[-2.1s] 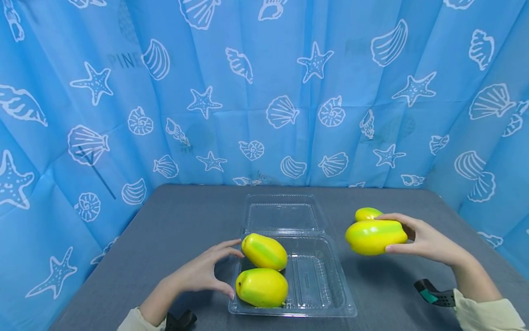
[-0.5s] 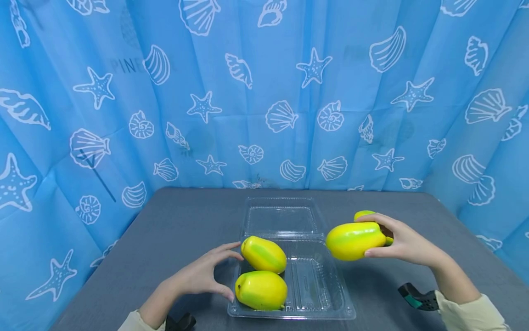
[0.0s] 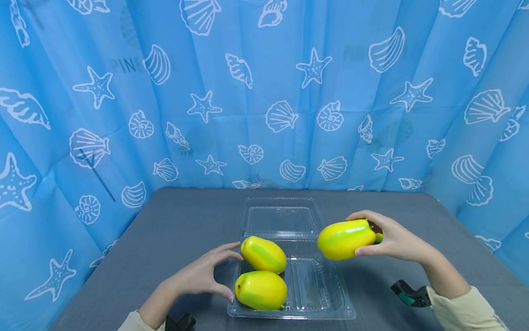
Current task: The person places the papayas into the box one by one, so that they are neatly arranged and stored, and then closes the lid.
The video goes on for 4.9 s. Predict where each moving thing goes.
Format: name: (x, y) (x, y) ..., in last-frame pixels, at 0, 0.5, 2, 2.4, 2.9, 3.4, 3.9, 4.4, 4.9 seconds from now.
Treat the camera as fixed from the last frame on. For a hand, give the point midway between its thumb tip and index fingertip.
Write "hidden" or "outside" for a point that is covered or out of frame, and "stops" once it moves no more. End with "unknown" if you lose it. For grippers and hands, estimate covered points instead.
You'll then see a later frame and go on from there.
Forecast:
yellow-green papaya: (345, 239) (334, 241) (312, 248) (309, 249) (306, 249) (305, 251) (304, 253) stops
right hand: (356, 236) (343, 237) (318, 241) (315, 243) (306, 242) (300, 245) (298, 247) stops

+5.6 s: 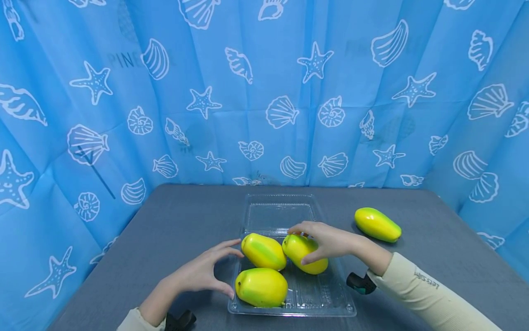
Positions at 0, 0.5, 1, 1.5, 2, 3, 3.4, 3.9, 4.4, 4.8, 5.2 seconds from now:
right hand: (300, 247) (301, 244) (321, 230) (352, 219) (377, 215) (393, 222) (390, 224) (389, 225) (388, 224) (385, 220) (382, 216)

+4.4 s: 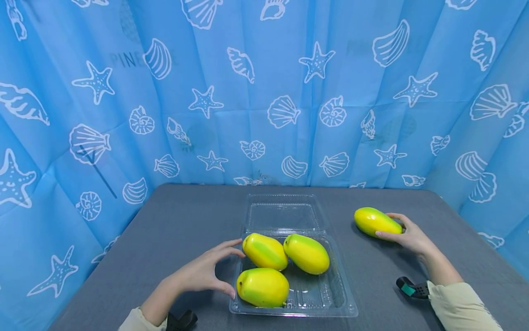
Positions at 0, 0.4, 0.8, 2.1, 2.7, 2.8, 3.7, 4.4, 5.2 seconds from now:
yellow-green papaya: (378, 223) (376, 219) (374, 217) (353, 221) (345, 226) (345, 227) (337, 235) (329, 246) (325, 258)
right hand: (389, 223) (387, 219) (383, 215) (363, 217) (355, 224) (355, 224) (349, 233) (340, 241) (331, 251)

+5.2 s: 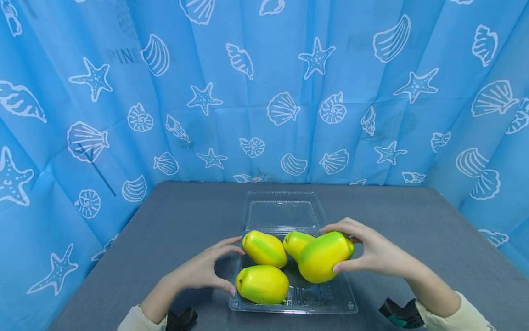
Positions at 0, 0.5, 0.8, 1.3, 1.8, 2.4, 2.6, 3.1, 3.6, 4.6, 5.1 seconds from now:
yellow-green papaya: (325, 257) (324, 263) (323, 267) (322, 271) (320, 277) (319, 280) (319, 281) (315, 282) stops
right hand: (330, 249) (325, 255) (323, 258) (324, 264) (322, 271) (315, 276) (313, 277) (310, 275) (308, 279) (303, 277) (320, 239)

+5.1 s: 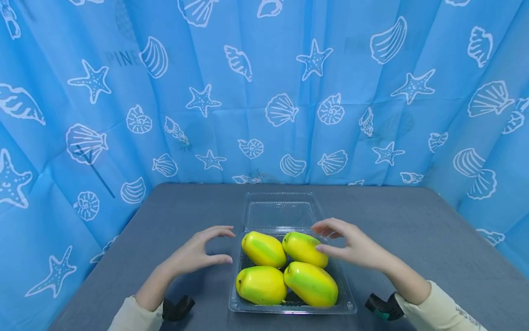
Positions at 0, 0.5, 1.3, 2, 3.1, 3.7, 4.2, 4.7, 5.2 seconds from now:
clear plastic box with hinged lid: (281, 212) (281, 212) (281, 212) (281, 206) (283, 196) stops
left hand: (240, 248) (239, 221) (247, 218) (249, 217) (246, 207) (244, 204) stops
right hand: (318, 239) (333, 212) (324, 214) (325, 211) (330, 205) (331, 203) (332, 200) stops

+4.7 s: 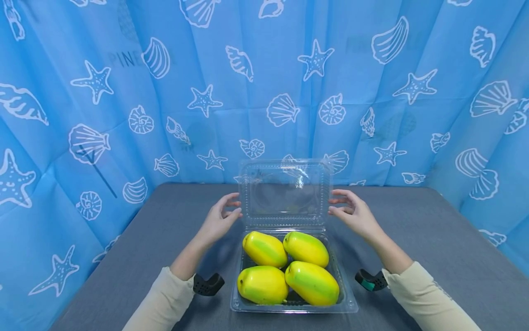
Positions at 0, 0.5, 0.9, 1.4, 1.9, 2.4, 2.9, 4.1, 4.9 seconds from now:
clear plastic box with hinged lid: (285, 193) (286, 192) (286, 193) (287, 195) (288, 199) (289, 205) (290, 212) (291, 235) (291, 250)
left hand: (245, 202) (245, 201) (245, 203) (244, 206) (242, 208) (240, 210) (241, 216) (240, 237) (239, 254)
right hand: (335, 200) (337, 201) (339, 201) (343, 202) (345, 204) (347, 208) (347, 215) (353, 237) (357, 260)

